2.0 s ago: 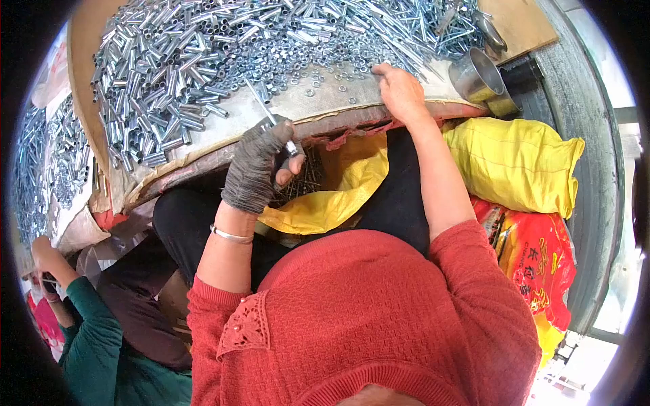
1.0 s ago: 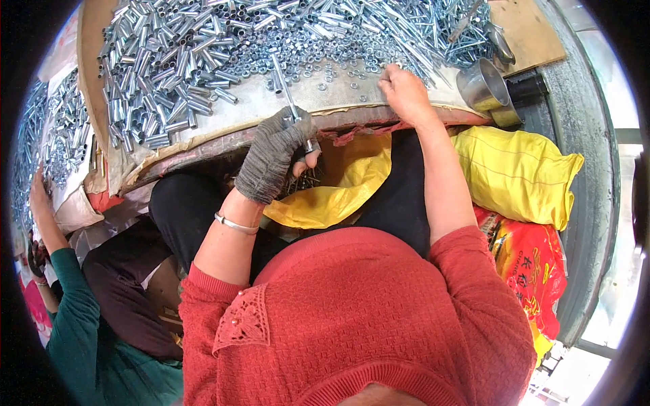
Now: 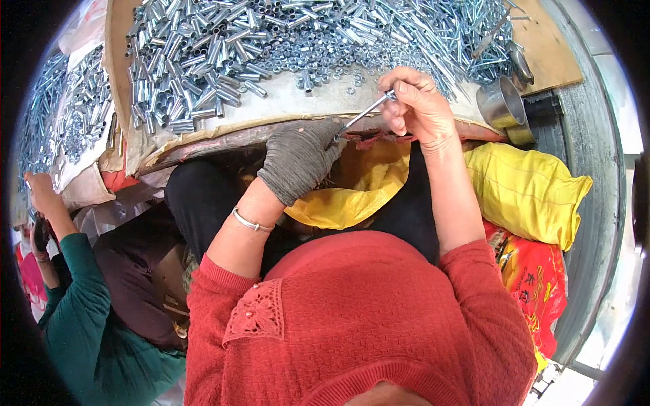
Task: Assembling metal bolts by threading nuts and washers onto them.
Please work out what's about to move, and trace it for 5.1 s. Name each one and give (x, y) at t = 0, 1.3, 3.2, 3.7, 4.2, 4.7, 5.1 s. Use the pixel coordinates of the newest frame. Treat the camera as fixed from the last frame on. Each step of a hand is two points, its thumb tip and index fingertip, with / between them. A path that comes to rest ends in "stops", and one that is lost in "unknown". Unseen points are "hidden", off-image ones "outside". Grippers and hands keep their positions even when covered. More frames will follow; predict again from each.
long steel bolt with sleeve: (364, 114) (369, 94) (340, 179) hidden hidden hidden hidden
small steel nut: (391, 94) (344, 114) hidden hidden hidden hidden hidden
left hand: (344, 142)/(333, 132) (344, 131)/(334, 121) (306, 105)/(311, 104) (288, 93)/(299, 98) (295, 95)/(305, 90) (277, 87)/(291, 85) (296, 98)/(308, 102)
right hand: (395, 84)/(380, 86) (399, 82)/(399, 58) (333, 97)/(346, 98) (332, 49)/(348, 50) (351, 42)/(360, 36) (322, 62)/(325, 57) (385, 30)/(393, 31)

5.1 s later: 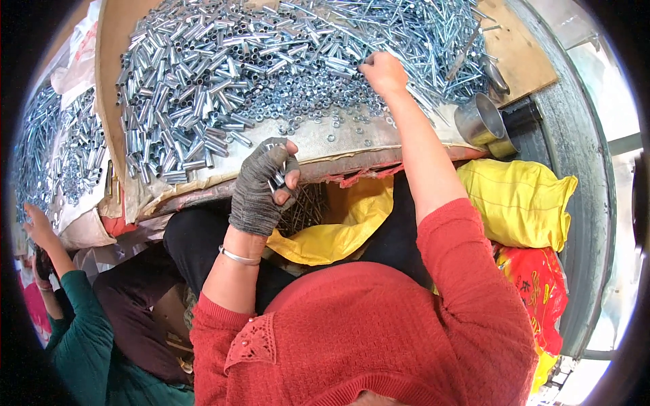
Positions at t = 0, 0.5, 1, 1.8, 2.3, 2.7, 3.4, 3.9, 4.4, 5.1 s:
long steel bolt: hidden hidden (368, 126) (358, 137) (303, 163) (280, 144) (287, 136) (295, 142) (324, 142) (325, 150)
handful of short metal sleeves: (277, 180) (275, 170) (276, 175) (286, 166) (273, 185) (290, 190) (293, 184) (296, 185) hidden hidden
short metal sleeve: hidden hidden (284, 147) (310, 155) (290, 156) (301, 174) (303, 175) (307, 179) hidden hidden
left hand: (279, 147)/(291, 149) (265, 141)/(284, 144) (268, 141)/(284, 136) (310, 167)/(311, 148) (273, 146)/(285, 144) (296, 156)/(302, 163) (308, 157)/(311, 161) (311, 161)/(313, 170) (327, 185)/(319, 183) (317, 187)/(309, 183)
right hand: (360, 64)/(369, 64) (398, 53)/(407, 52) (414, 110)/(405, 107) (416, 112)/(402, 110) (338, 176)/(336, 190) (321, 167)/(323, 176) (400, 121)/(393, 116) (379, 132)/(384, 130) (376, 137)/(383, 133) (430, 102)/(429, 97)

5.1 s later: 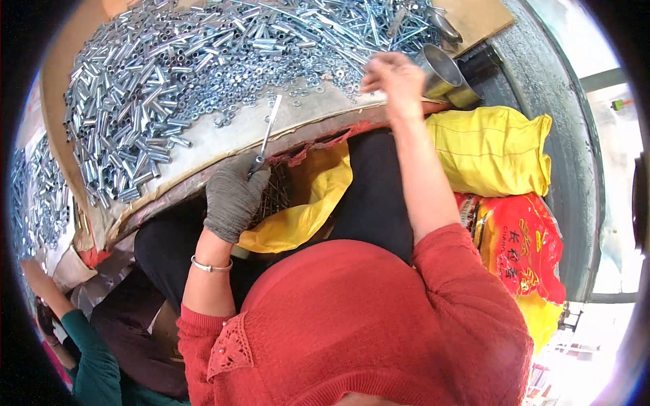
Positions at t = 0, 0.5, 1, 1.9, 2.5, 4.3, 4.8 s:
long steel bolt: (269, 130) (267, 120) (263, 114) (312, 152) (276, 118) (289, 134) (302, 132)
small steel washer: hidden hidden hidden (336, 129) (270, 149) (280, 160) (286, 155)
small steel nut: hidden hidden hidden hidden hidden (301, 100) (323, 106)
left hand: (267, 169)/(259, 167) (268, 161)/(258, 164) (268, 158)/(259, 161) (288, 182)/(281, 178) (277, 165)/(269, 167) (283, 174)/(274, 175) (285, 173)/(278, 163)
right hand: (374, 60)/(373, 56) (396, 61)/(399, 60) (322, 89)/(330, 82) (336, 119)/(330, 122) (345, 74)/(351, 75) (307, 95)/(304, 92) (307, 128)/(302, 123)

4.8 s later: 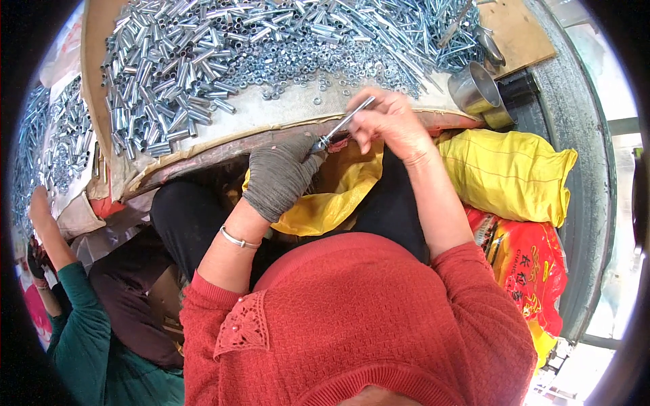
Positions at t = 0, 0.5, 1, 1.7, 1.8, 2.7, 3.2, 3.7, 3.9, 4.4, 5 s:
long steel bolt: (346, 121) (238, 68) (342, 117) (345, 134) (348, 137) hidden hidden hidden hidden hidden hidden
long steel bolt: hidden hidden hidden hidden hidden hidden (364, 102) (311, 114) (277, 142) (298, 123) (285, 124)
handful of short metal sleeves: hidden hidden hidden hidden hidden (272, 151) (266, 151) (251, 145) (223, 141) (239, 150) (286, 165)
short metal sleeve: hidden hidden hidden hidden hidden hidden (278, 127) (255, 126) (222, 127) (243, 116) (297, 148)
small steel washer: (325, 141) (241, 97) (320, 138) hidden hidden hidden hidden hidden hidden hidden hidden
small steel nut: (371, 99) (347, 116) (324, 133) hidden hidden hidden hidden hidden hidden hidden hidden
left hand: (322, 158)/(316, 148) (270, 115)/(265, 118) (327, 151)/(313, 150) (316, 163)/(308, 158) (317, 168)/(310, 162) (273, 113)/(288, 128) (259, 110)/(284, 113) (235, 111)/(254, 112) (206, 110)/(221, 110) (220, 113)/(242, 110) (292, 127)/(300, 141)
right hand: (353, 117)/(348, 112) (337, 111)/(289, 108) (357, 86)/(335, 99) (328, 135)/(339, 151) (327, 144)/(343, 159) (394, 41)/(402, 39) (415, 78)/(402, 74) (358, 104)/(346, 102) (327, 158)/(328, 173) (345, 134)/(347, 136) (352, 90)/(354, 91)

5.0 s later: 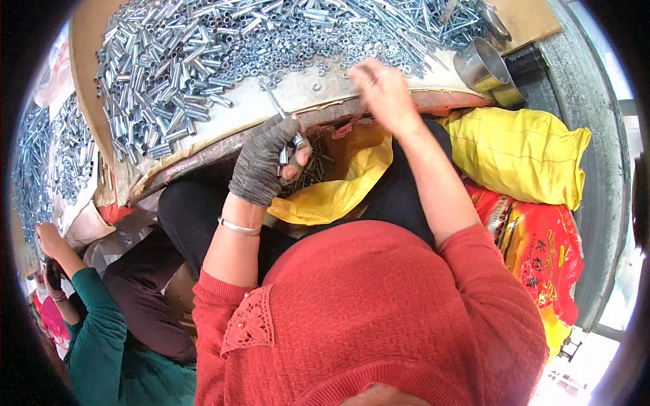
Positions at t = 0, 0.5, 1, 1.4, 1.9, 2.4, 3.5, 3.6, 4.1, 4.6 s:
long steel bolt: (281, 114) (292, 106) (286, 105) (296, 108) (337, 124) (336, 107) (333, 99) (327, 95) (302, 78) (336, 98)
handful of short metal sleeves: (285, 155) (294, 162) (292, 160) (298, 165) hidden hidden hidden hidden hidden hidden
short metal sleeve: (296, 137) (304, 146) (303, 146) (309, 149) hidden hidden hidden hidden hidden hidden
small steel nut: hidden hidden hidden hidden (355, 96) (350, 79) (317, 127) (313, 124) (294, 113) (314, 124)
left hand: (289, 116)/(299, 130) (313, 129)/(311, 140) (311, 126)/(308, 137) (319, 133)/(315, 144) (327, 161)/(316, 157) (329, 151)/(317, 144) (324, 144)/(317, 131) (322, 143)/(316, 131) (294, 125)/(284, 128) (317, 138)/(302, 137)
right hand: (350, 74)/(352, 74) (352, 74)/(351, 68) (358, 57)/(362, 55) (356, 71)/(361, 68) (357, 91)/(360, 92) (355, 57)/(341, 65) (321, 119)/(315, 115) (307, 117)/(304, 115) (339, 65)/(296, 78) (315, 95)/(321, 109)

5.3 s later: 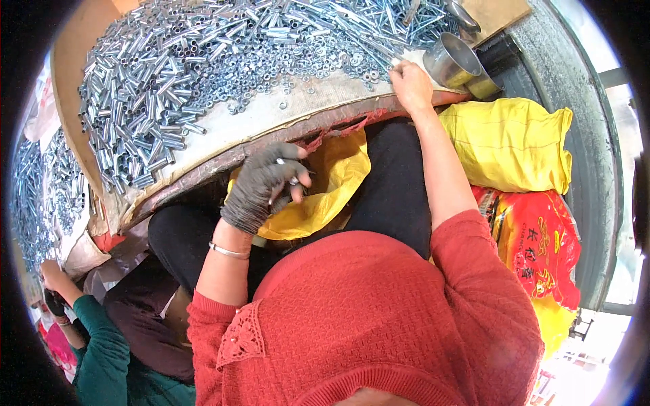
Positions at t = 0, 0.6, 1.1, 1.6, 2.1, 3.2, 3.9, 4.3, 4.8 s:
long steel bolt: (380, 58) (343, 74) (295, 108) (294, 112) (231, 140) (257, 123) (281, 121) (299, 124) (253, 105)
handful of short metal sleeves: (287, 174) (245, 166) (244, 169) (244, 171) (241, 177) hidden hidden hidden hidden
short metal sleeve: hidden (255, 137) (252, 137) (251, 135) (246, 157) (274, 165) hidden hidden hidden
small steel washer: hidden hidden hidden hidden hidden hidden hidden (311, 95) (260, 130)
left hand: (296, 166)/(302, 156) (235, 132)/(256, 118) (228, 131)/(249, 130) (229, 133)/(247, 129) (228, 139)/(248, 148) (279, 144)/(284, 152) (286, 161)/(283, 162) (293, 165)/(283, 157) (273, 147)/(271, 152)
right hand: (391, 69)/(396, 70) (354, 51)/(358, 53) (337, 73)/(324, 78) (331, 89)/(319, 86) (261, 148)/(262, 152) (325, 82)/(329, 72) (316, 75)/(321, 68) (314, 90)/(301, 90) (268, 86)/(269, 80)

